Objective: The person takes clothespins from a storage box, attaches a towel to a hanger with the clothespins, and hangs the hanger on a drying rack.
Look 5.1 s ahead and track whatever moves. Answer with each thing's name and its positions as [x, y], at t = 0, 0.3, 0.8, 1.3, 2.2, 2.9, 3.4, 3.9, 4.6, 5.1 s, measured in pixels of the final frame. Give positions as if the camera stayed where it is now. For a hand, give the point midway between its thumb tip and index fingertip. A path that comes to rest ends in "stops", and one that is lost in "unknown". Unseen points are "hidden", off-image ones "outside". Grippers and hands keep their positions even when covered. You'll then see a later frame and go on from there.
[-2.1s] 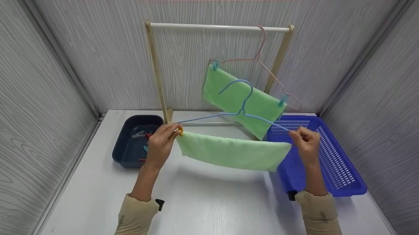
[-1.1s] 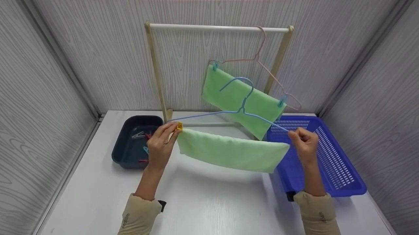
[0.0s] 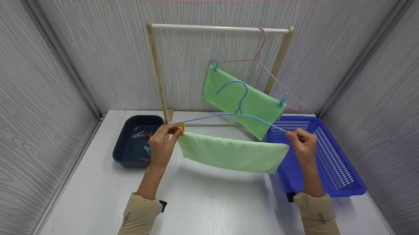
light green towel: [233, 154] [233, 155] [233, 154] [229, 155] [223, 157] [222, 156] [222, 158] [226, 154] stops
yellow clothespin: [181, 129] [182, 130] [181, 129] [179, 132] [175, 135] [173, 134] [173, 134] [176, 130] stops
left hand: [178, 125] [177, 126] [176, 122] [175, 123] [173, 124] [171, 122] [171, 122] [171, 121] [161, 119] [152, 123]
right hand: [288, 135] [288, 134] [288, 135] [284, 129] [273, 130] [275, 131] [275, 128] [281, 128] [283, 128] [285, 127]

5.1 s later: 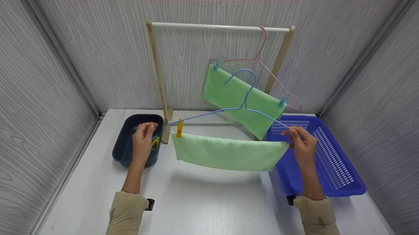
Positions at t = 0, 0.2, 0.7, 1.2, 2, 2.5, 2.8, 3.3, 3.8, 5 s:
teal clothespin: [147, 148] [147, 148] [147, 148] [147, 148] [149, 149] [150, 149] [149, 148] [148, 145] [148, 143] [155, 130]
left hand: [152, 122] [150, 125] [147, 132] [147, 141] [147, 145] [147, 146] [147, 145] [149, 142] [149, 140] [155, 126]

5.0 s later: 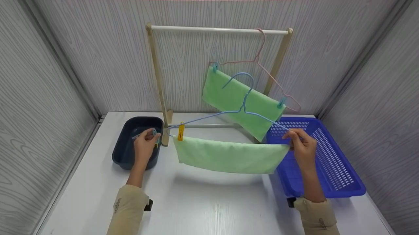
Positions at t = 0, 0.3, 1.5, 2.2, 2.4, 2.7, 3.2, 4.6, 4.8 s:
teal clothespin: [155, 133] [154, 133] [160, 134] [165, 132] [168, 132] [172, 132] [181, 134] [197, 136] [199, 136]
left hand: [154, 128] [154, 128] [159, 130] [164, 129] [167, 129] [171, 129] [180, 131] [197, 133] [199, 133]

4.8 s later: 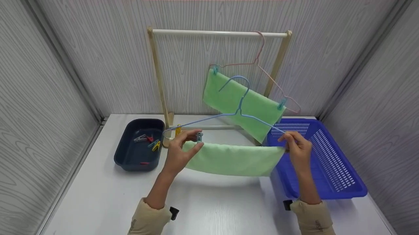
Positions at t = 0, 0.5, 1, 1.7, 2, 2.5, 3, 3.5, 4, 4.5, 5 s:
blue wire hanger: [238, 114] [237, 115] [235, 115] [233, 116] [232, 117] [232, 116] [230, 116] stops
light green towel: [227, 161] [225, 161] [224, 161] [222, 162] [221, 162] [221, 163] [221, 164] [223, 168] [223, 168] [223, 169] [200, 159]
yellow clothespin: [178, 131] [177, 134] [174, 137] [173, 137] [172, 138] [171, 137] [169, 138] stops
teal clothespin: [199, 137] [204, 138] [209, 139] [215, 140] [217, 140] [222, 141] [227, 141] [234, 143] [235, 142] [237, 141] [240, 141]
left hand: [199, 134] [204, 135] [208, 136] [215, 136] [218, 137] [222, 137] [227, 138] [234, 141] [235, 140] [237, 139] [240, 139]
right hand: [281, 132] [280, 132] [278, 133] [276, 133] [275, 134] [275, 134] [273, 134] stops

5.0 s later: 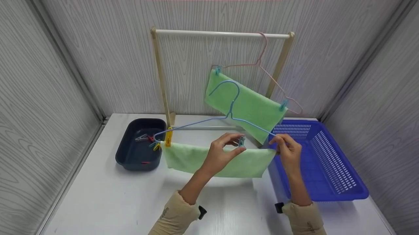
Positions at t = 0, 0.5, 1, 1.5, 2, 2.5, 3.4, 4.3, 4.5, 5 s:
blue wire hanger: [229, 117] [229, 117] [228, 117] [227, 117] [226, 118] [224, 118] [219, 119] stops
yellow clothespin: [168, 138] [168, 138] [167, 138] [166, 138] [164, 138] [162, 139] [159, 141] [160, 136] stops
right hand: [272, 135] [272, 135] [270, 135] [270, 134] [269, 135] [267, 134] [263, 135] stops

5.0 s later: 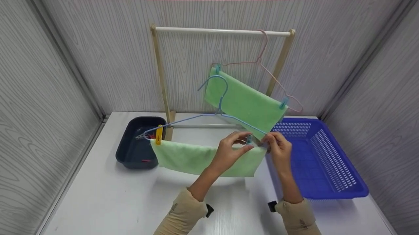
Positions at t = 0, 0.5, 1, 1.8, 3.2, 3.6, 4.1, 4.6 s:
teal clothespin: [249, 140] [249, 140] [251, 140] [253, 140] [258, 140] [259, 141] [257, 140] [254, 147]
left hand: [250, 137] [250, 137] [251, 137] [254, 137] [257, 138] [259, 138] [258, 138] [255, 139]

